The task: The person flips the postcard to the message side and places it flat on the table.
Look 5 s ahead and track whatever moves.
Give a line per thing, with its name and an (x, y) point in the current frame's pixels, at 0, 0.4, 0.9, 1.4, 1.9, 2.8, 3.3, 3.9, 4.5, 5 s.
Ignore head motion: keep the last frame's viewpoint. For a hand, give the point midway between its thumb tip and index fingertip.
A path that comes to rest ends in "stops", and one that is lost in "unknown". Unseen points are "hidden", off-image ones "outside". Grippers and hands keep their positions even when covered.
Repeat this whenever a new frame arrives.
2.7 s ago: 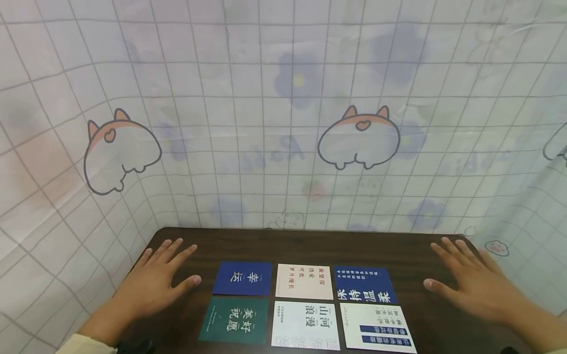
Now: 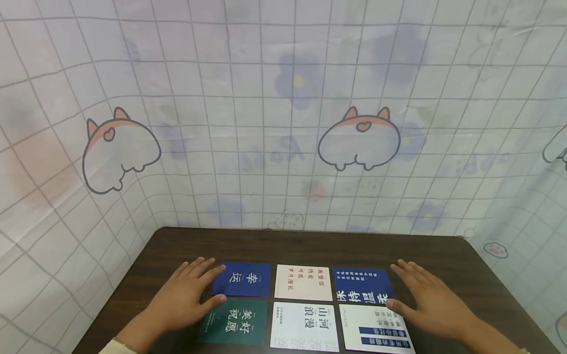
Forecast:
left hand: (227, 277) (233, 281) (238, 284) (242, 288) (247, 291) (256, 296) (259, 299) (264, 302) (269, 304) (272, 307)

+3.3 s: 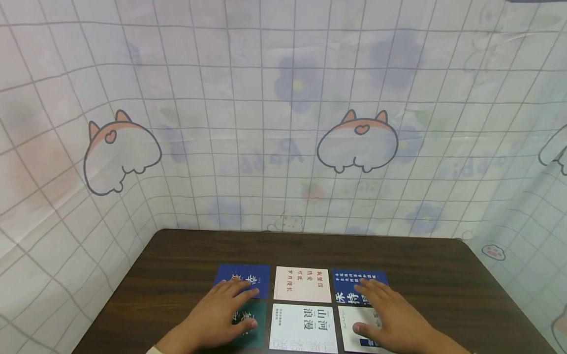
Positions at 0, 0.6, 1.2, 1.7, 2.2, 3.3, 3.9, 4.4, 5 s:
left hand: (258, 300) (264, 304) (268, 306) (271, 309) (274, 309) (276, 315) (278, 315) (277, 315) (276, 309)
right hand: (349, 301) (343, 305) (337, 307) (332, 312) (328, 314) (326, 321) (325, 321) (326, 321) (327, 315)

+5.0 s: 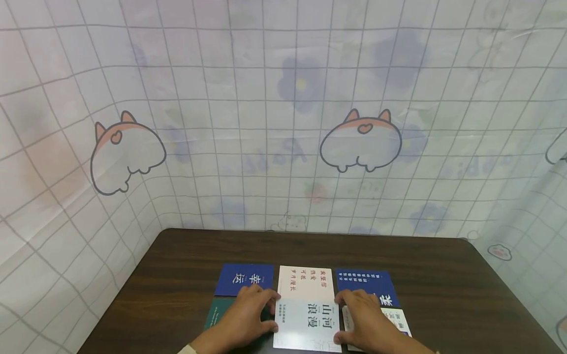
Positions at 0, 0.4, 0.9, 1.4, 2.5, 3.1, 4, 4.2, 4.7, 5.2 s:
white postcard with dark green Chinese lettering and handwritten back: (307, 325) (307, 325) (308, 324) (307, 316) (307, 309) (306, 310) (305, 315) (306, 318) (306, 322) (305, 324)

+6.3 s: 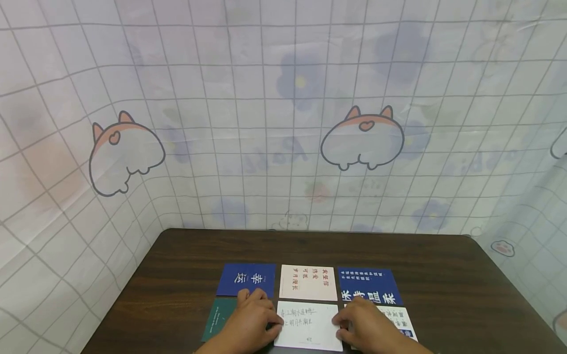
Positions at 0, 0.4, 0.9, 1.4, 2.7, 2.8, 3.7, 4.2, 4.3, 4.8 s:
left hand: (281, 319) (285, 320) (292, 315) (301, 315) (267, 309) (265, 309) (247, 309) (236, 307) (234, 307) (223, 303)
right hand: (332, 325) (335, 316) (342, 312) (350, 314) (317, 309) (314, 308) (292, 309) (283, 308) (282, 308) (275, 307)

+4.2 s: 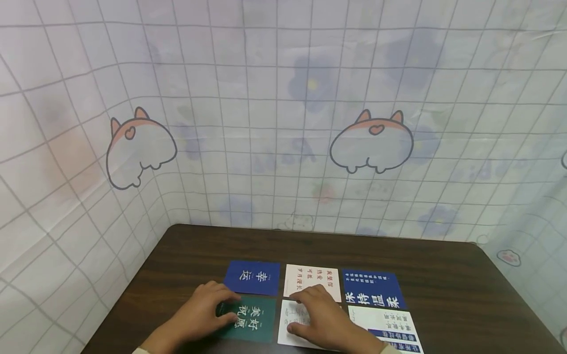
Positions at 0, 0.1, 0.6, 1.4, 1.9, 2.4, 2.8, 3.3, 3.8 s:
left hand: (241, 303) (239, 303) (229, 299) (222, 300) (223, 303) (223, 304) (222, 304) (222, 302) (222, 298)
right hand: (288, 306) (286, 306) (280, 304) (273, 306) (271, 308) (270, 310) (271, 311) (270, 310) (270, 305)

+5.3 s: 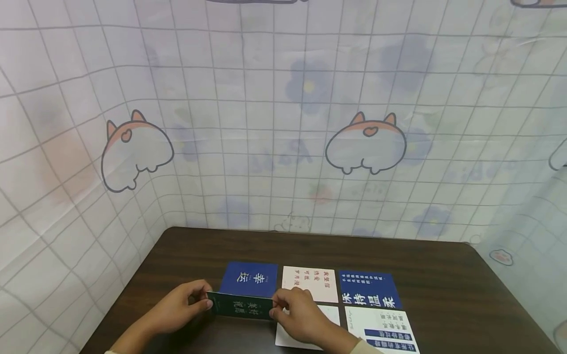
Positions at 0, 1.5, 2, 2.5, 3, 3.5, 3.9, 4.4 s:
dark green postcard with white back: (241, 307) (239, 310) (240, 315) (238, 319) stops
left hand: (214, 296) (214, 301) (217, 304) (216, 310) (217, 311) (217, 313) (218, 315) (229, 308)
right hand: (270, 306) (271, 306) (268, 314) (267, 319) (267, 319) (267, 320) (266, 319) (272, 316)

